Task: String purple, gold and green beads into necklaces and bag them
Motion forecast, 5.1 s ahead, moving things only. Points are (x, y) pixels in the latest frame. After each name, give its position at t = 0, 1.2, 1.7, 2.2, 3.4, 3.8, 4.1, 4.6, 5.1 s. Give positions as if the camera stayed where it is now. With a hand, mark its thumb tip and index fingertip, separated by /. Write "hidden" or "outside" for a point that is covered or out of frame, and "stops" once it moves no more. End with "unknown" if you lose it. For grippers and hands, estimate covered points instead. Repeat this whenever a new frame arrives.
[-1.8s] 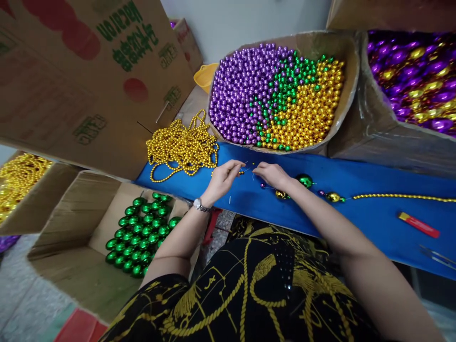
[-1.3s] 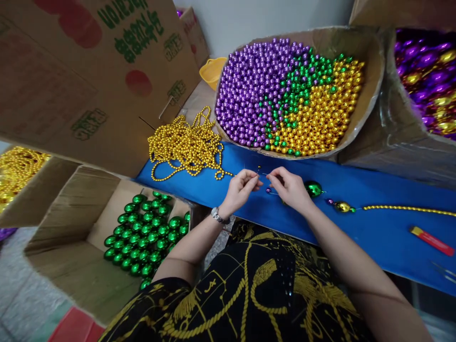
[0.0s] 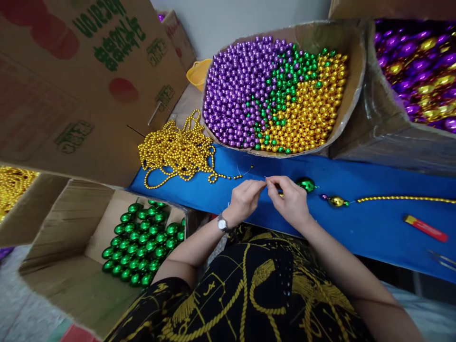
long beading needle: hidden hidden hidden hidden hidden hidden (257, 209) (272, 202) (273, 200)
partly strung bead necklace: (306, 185) (316, 186) (297, 178) (309, 171) (295, 170) (294, 169) (293, 172) (298, 168) (299, 168)
large green oval bead: hidden hidden hidden hidden hidden hidden (151, 194) (244, 172) (250, 172)
left hand: (263, 189)/(269, 187) (313, 183)/(304, 161) (284, 190)/(293, 189) (274, 179)/(282, 172) (177, 214)/(175, 213) (179, 214)/(175, 213) (140, 196)/(146, 188) (237, 167)/(245, 167) (239, 164)/(251, 166)
right hand: (270, 184)/(268, 185) (295, 148)/(298, 151) unknown

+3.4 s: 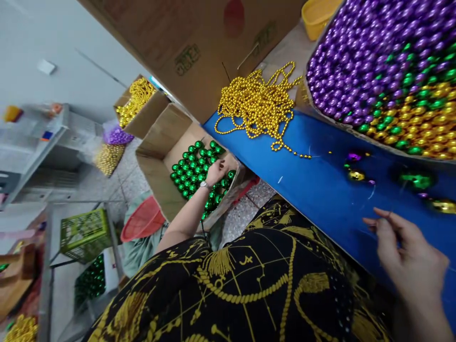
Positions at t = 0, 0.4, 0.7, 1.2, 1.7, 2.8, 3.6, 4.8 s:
long beading needle: hidden hidden (321, 198) (348, 201) (349, 199) (370, 198) (379, 205) (367, 209)
partly strung bead necklace: (415, 180) (418, 178) (421, 181) (435, 179) stops
large green oval bead: hidden hidden (225, 134) (333, 151) (339, 154) (336, 162) (336, 171) (365, 184)
left hand: (230, 163)/(228, 162) (231, 165)/(227, 162) (218, 131)/(222, 127) (332, 139)/(336, 146) (331, 138)/(345, 148) (342, 179)/(345, 147) (337, 192)/(354, 161) (371, 209)/(381, 171)
right hand: (376, 223)/(378, 204) (358, 219)/(353, 208) (340, 219)/(333, 207) (362, 232)/(357, 220) (362, 233)/(355, 221) (394, 235)/(392, 224) (437, 244)/(412, 227) (375, 227)/(367, 218)

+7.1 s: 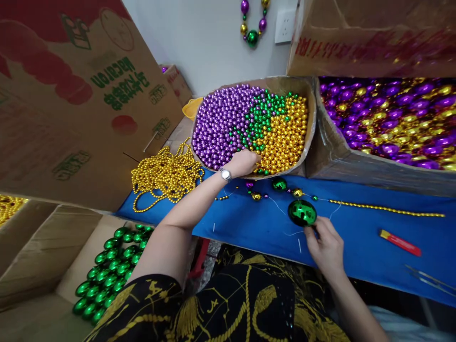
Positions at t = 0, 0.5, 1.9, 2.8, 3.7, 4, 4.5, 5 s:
long beading needle: (294, 199) (295, 196) (292, 200) (323, 181) (286, 196) (280, 196) (283, 202) (281, 203)
partly strung bead necklace: (279, 184) (281, 184) (300, 193) (291, 183) (285, 183) stops
large green oval bead: (301, 213) (300, 210) (290, 206) (290, 211) stops
purple oval bead: hidden hidden hidden hidden (273, 171) (267, 172) (272, 184) (270, 186)
left hand: (255, 163)/(256, 164) (265, 154)/(267, 154) (296, 196)/(292, 191) (351, 138)/(358, 135) (272, 166)/(271, 164) (265, 168)/(266, 164) (278, 188)/(273, 177) (273, 188)/(269, 178)
right hand: (306, 224)/(303, 223) (309, 222)/(306, 221) (302, 219)/(300, 216) (319, 207)/(312, 199) (302, 222)/(296, 211) (297, 223)/(292, 214) (294, 220)/(290, 213) (294, 222)/(286, 213)

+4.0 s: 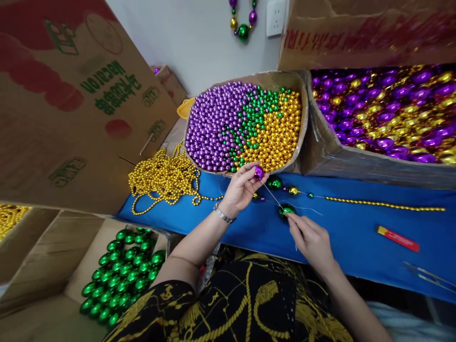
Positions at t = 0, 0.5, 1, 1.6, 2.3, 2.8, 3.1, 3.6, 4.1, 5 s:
long beading needle: (273, 196) (277, 202) (274, 203) (275, 189) (274, 187) (277, 188) (279, 188) (309, 181) (322, 174) (290, 186)
partly strung bead necklace: (275, 183) (276, 184) (275, 183) (273, 184) (273, 183) (275, 184) (276, 183) (283, 182) (288, 181) (289, 188)
purple oval bead: (258, 173) (263, 184) (260, 187) (285, 204) (284, 202) (286, 202) (286, 202) (315, 197) (327, 195) (294, 196)
small green bead: hidden hidden hidden hidden hidden (266, 168) (271, 169) (311, 188) (325, 186) (290, 187)
gold oval bead: hidden hidden hidden hidden hidden hidden hidden hidden (381, 115) (286, 169)
left hand: (256, 168)/(257, 164) (268, 189)/(264, 177) (263, 189)/(260, 179) (250, 168)/(252, 162) (257, 159)/(260, 156) (265, 166)/(264, 164) (269, 168)/(265, 165) (373, 132)/(381, 128) (386, 127)/(384, 118) (292, 174)/(284, 162)
right hand: (291, 223)/(285, 214) (288, 220)/(283, 213) (287, 222)/(279, 214) (291, 219)/(287, 212) (292, 217)/(286, 210) (293, 217)/(288, 209) (294, 217)/(288, 211) (319, 211)/(314, 205) (329, 211)/(325, 205) (300, 213)/(295, 206)

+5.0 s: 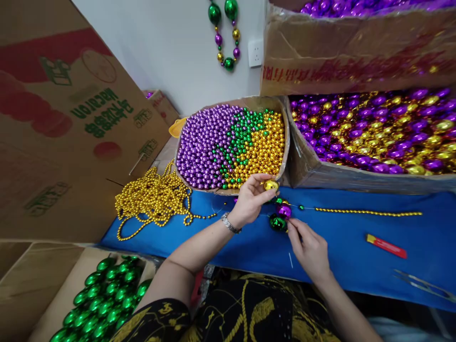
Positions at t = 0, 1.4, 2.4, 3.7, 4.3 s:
long beading needle: (279, 200) (278, 202) (269, 204) (269, 199) (307, 212)
partly strung bead necklace: (278, 202) (265, 200) (274, 205) (276, 205) (281, 221)
purple oval bead: (284, 211) (281, 215) (277, 218) (281, 219) (309, 225)
small green bead: (279, 201) (280, 207) (272, 209) (275, 210) hidden
gold oval bead: (271, 186) (279, 196) (266, 196) (268, 199) (305, 215)
left hand: (277, 191)/(270, 178) (258, 186)/(270, 174) (256, 179)/(255, 176) (263, 183)/(260, 176) (310, 207)/(305, 205)
right hand: (290, 227)/(285, 221) (280, 224)/(278, 220) (279, 227)/(278, 227) (285, 230)/(283, 229) (310, 234)/(310, 218)

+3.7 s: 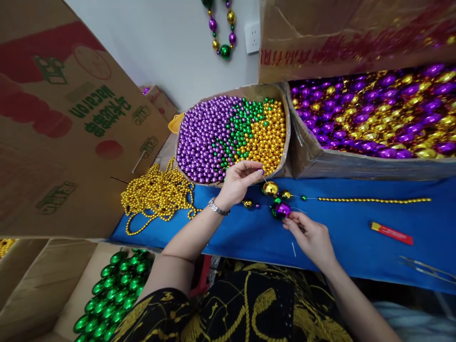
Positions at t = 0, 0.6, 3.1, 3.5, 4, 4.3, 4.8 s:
long beading needle: (270, 190) (310, 202) (273, 198) (252, 214) (257, 213) (256, 215) (246, 222)
partly strung bead necklace: (278, 196) (283, 211) (252, 196) stops
purple oval bead: (283, 210) (312, 215) (230, 213) stops
small green bead: (277, 201) hidden (241, 212) stops
gold oval bead: (270, 190) (307, 204) (249, 211) stops
large green oval bead: hidden hidden (125, 238) (226, 196) (227, 193) (226, 196) (218, 204)
left hand: (263, 174)/(261, 167) (312, 195)/(307, 194) (121, 236)/(122, 232) (215, 192)/(228, 185) (216, 186)/(231, 187) (215, 191)/(231, 188) (229, 212)/(218, 192)
right hand: (287, 220)/(285, 220) (313, 223)/(313, 207) (281, 226)/(276, 218) (272, 238)/(263, 230) (279, 237)/(270, 229) (278, 238)/(269, 230) (267, 243)/(259, 235)

